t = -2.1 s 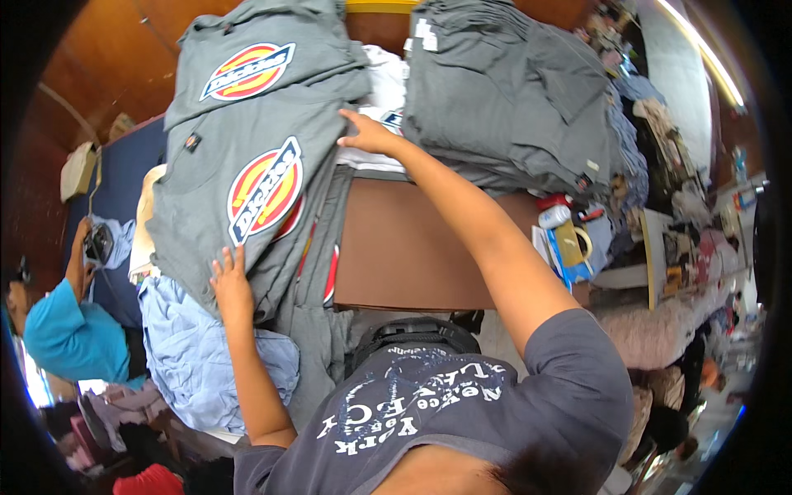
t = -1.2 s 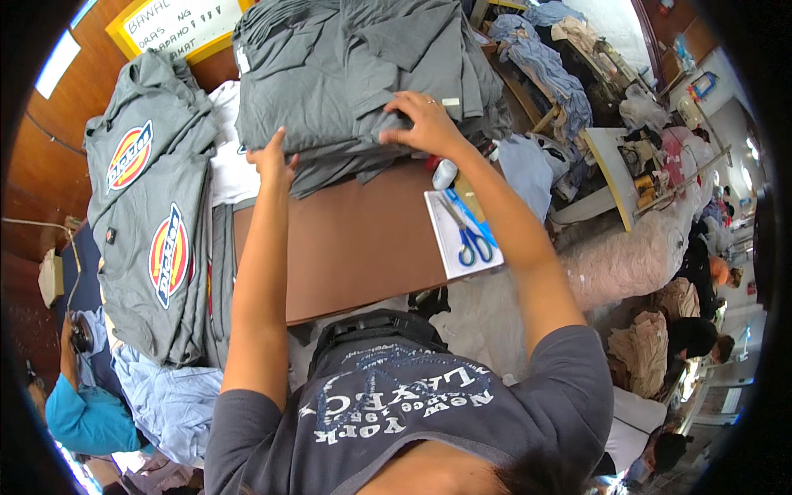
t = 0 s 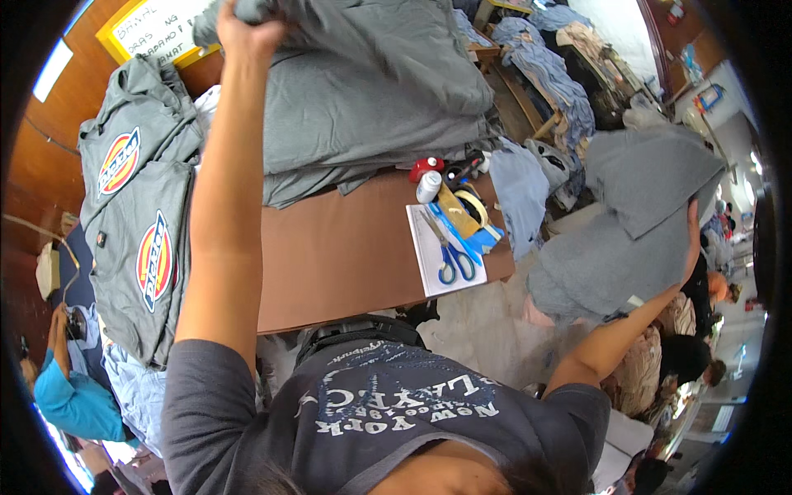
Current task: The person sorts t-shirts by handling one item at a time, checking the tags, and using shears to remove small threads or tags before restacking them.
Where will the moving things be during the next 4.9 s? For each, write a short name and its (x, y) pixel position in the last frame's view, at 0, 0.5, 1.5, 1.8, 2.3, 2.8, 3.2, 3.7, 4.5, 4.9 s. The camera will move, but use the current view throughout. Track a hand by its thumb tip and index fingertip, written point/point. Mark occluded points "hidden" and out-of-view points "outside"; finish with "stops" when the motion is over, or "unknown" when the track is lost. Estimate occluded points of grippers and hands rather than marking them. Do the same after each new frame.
small bundle of gray t-shirts: (625, 223) (610, 274) (566, 226) (558, 236) (550, 225) (543, 243) (540, 241) (545, 272) stops
stack of gray t-shirts: (353, 43) (245, 201) (246, 259) (298, 274) (310, 273) (328, 268) stops
stack of gray t-shirts: (359, 118) (359, 118) (359, 118) (359, 118) (359, 118) (359, 118) (359, 118) (355, 106) (359, 95) (364, 78)
left hand: outside (91, 259)/(101, 235) (324, 294)/(334, 264) (396, 323)/(401, 299) (369, 193)/(368, 165) (390, 225)/(384, 197) (309, 151)/(260, 158) (256, 105)/(241, 125) (262, 99)/(230, 138) (269, 48)/(278, 45)
right hand: (693, 205)/(670, 186) (677, 269)/(659, 251) (627, 207)/(594, 191) (624, 230)/(594, 208) (615, 223)/(579, 206) (605, 233)/(578, 218) (601, 228)/(573, 214) (598, 268)/(578, 252) (590, 275)/(568, 260) (590, 270)/(570, 260)

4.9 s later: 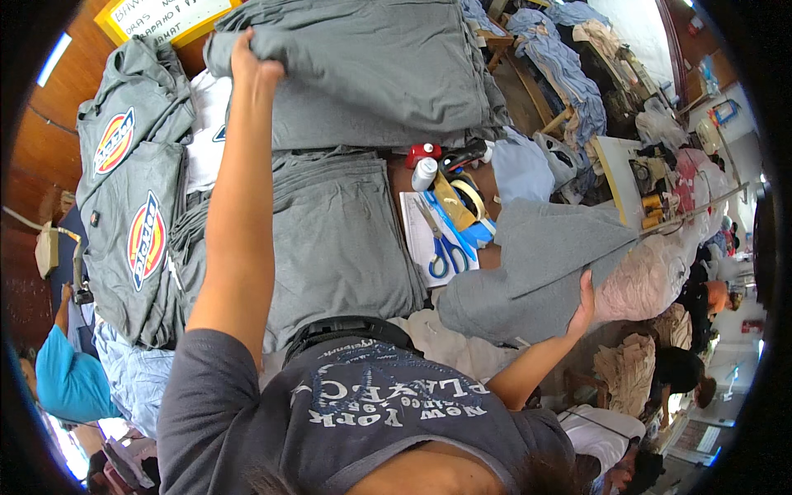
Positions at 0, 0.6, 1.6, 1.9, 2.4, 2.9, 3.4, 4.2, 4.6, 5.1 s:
small bundle of gray t-shirts: (538, 275) (528, 322) (514, 395) (544, 350) (528, 301) (465, 282) (165, 384) (156, 350) stops
stack of gray t-shirts: (353, 56) (228, 293) (241, 285) (222, 306) (289, 294) (261, 310) (250, 332) (293, 290) (293, 269) (296, 267)
left hand: (252, 28)/(264, 24) (158, 336)/(159, 318) (307, 294)/(309, 268) (200, 248)/(206, 229) (380, 305)/(375, 272) (317, 293)/(306, 254) (151, 404)/(133, 390) (214, 279)/(177, 273) (206, 253)/(173, 253) (197, 249)/(171, 249)
right hand: (589, 273)/(569, 259) (597, 320)/(581, 294) (566, 390)/(557, 374) (594, 341)/(579, 327) (587, 279)/(576, 262) (542, 269)/(524, 226) (168, 382)/(156, 345) (395, 179)/(416, 153) (356, 266)/(373, 244) (354, 263)/(373, 228)

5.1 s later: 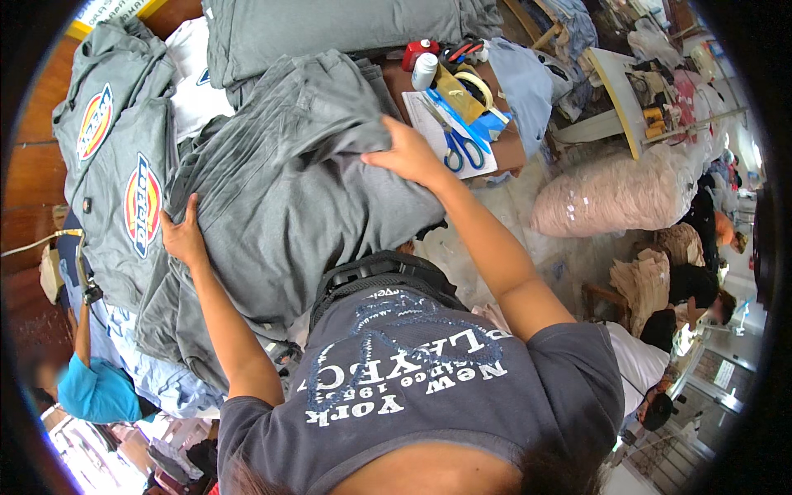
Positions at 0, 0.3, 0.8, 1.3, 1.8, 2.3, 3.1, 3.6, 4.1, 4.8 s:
stack of gray t-shirts: (303, 186) (312, 185) (316, 185) (325, 172) stops
thick stack of gray t-shirts: (346, 25) (346, 25) (346, 25) (346, 25) (346, 25) outside outside outside outside (236, 172)
left hand: (195, 194)/(168, 204) (205, 150)/(175, 159) (212, 132)/(184, 132) (223, 148)/(205, 130) (254, 87)/(228, 77) (222, 10)/(223, 16) (222, 67)/(242, 68) (232, 27)/(251, 26) outside (162, 287)/(161, 271)
right hand: (365, 167)/(379, 130) (412, 156)/(416, 133) (421, 151)/(437, 139) (377, 92)/(378, 59) (348, 108)/(353, 76) (334, 112)/(336, 85) (317, 43)/(325, 47) (315, 22)/(312, 19) outside (438, 96)/(419, 82)

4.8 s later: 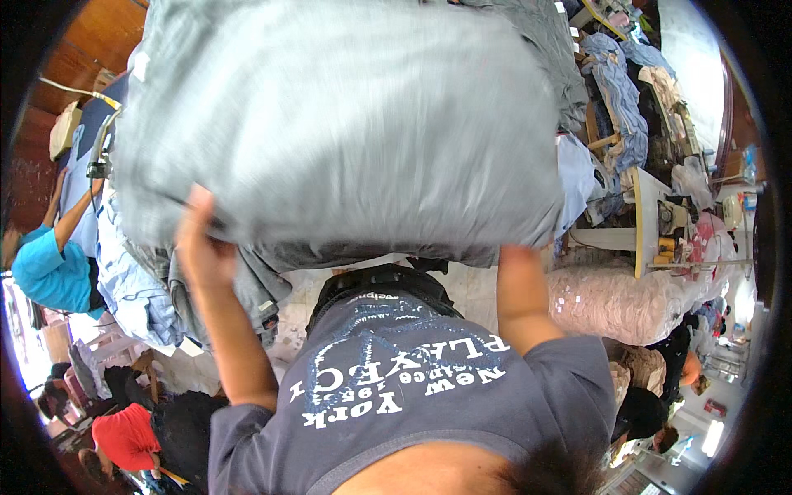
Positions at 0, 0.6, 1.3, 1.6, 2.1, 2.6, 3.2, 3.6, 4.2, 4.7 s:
thick stack of gray t-shirts: (340, 130) (369, 185) (374, 187) (378, 198) (381, 249) (380, 180) (381, 172) (407, 176) stops
left hand: (202, 194)/(204, 179) (265, 257)/(267, 247) (272, 271)/(284, 259) (257, 263)/(269, 254) (161, 168)/(163, 149) (291, 251)/(286, 235) (311, 111)/(298, 85) (305, 114)/(295, 88) (429, 81)/(434, 40) (505, 97)/(523, 82)
right hand: (524, 158)/(509, 139) (501, 217)/(509, 195) (459, 266)/(495, 260) (491, 263)/(490, 252) (610, 84)/(596, 69) (489, 246)/(523, 239) (475, 111)/(485, 112) (561, 87)/(585, 87) (554, 37)/(558, 40) (568, 101)/(568, 113)

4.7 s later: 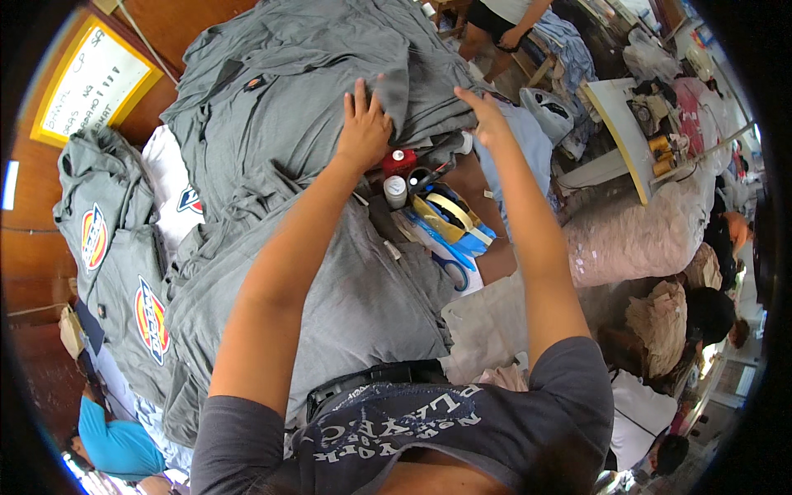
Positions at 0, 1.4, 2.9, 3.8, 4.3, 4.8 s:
loose bunch of gray t-shirts with small patch: (316, 99) (313, 94) (305, 106) (286, 287) (278, 300) (294, 285)
left hand: (384, 136)/(393, 105) (375, 101)/(373, 77) (172, 293)/(202, 313) (390, 395)/(409, 384) (317, 370)/(315, 355) (201, 330)/(186, 315)
right hand: (457, 88)/(471, 94) (446, 82)/(443, 80) (375, 172)/(379, 154) (390, 224)/(390, 206) (448, 251)/(450, 230) (298, 241)/(289, 206)

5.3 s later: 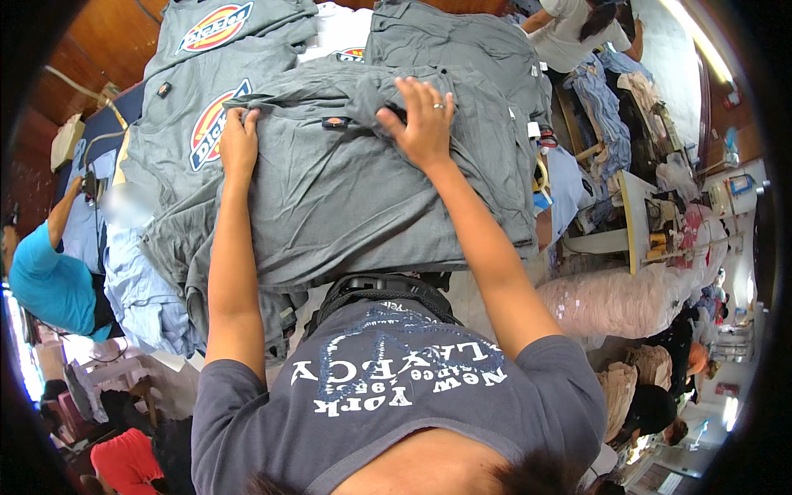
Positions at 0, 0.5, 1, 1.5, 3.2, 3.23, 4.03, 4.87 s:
loose bunch of gray t-shirts with small patch: (371, 179) (374, 179) (410, 184) (432, 186) (449, 155) stops
thin bunch of gray t-shirts: (452, 37) (452, 37) (452, 37) (452, 37) (462, 47) (451, 45) (472, 60) (475, 8)
left hand: (254, 111)/(240, 112) (251, 106)/(235, 102) (422, 125)/(426, 101) (447, 125)/(443, 97) (462, 76)/(454, 50) (462, 71)/(453, 44) (481, 95)/(486, 93) (459, 20)/outside
right hand: (382, 118)/(400, 88) (445, 77)/(453, 77) (508, 231)/(526, 230) (503, 259)/(510, 260) (528, 34)/(529, 33) (521, 26)/(520, 25) (541, 124)/(534, 103) outside

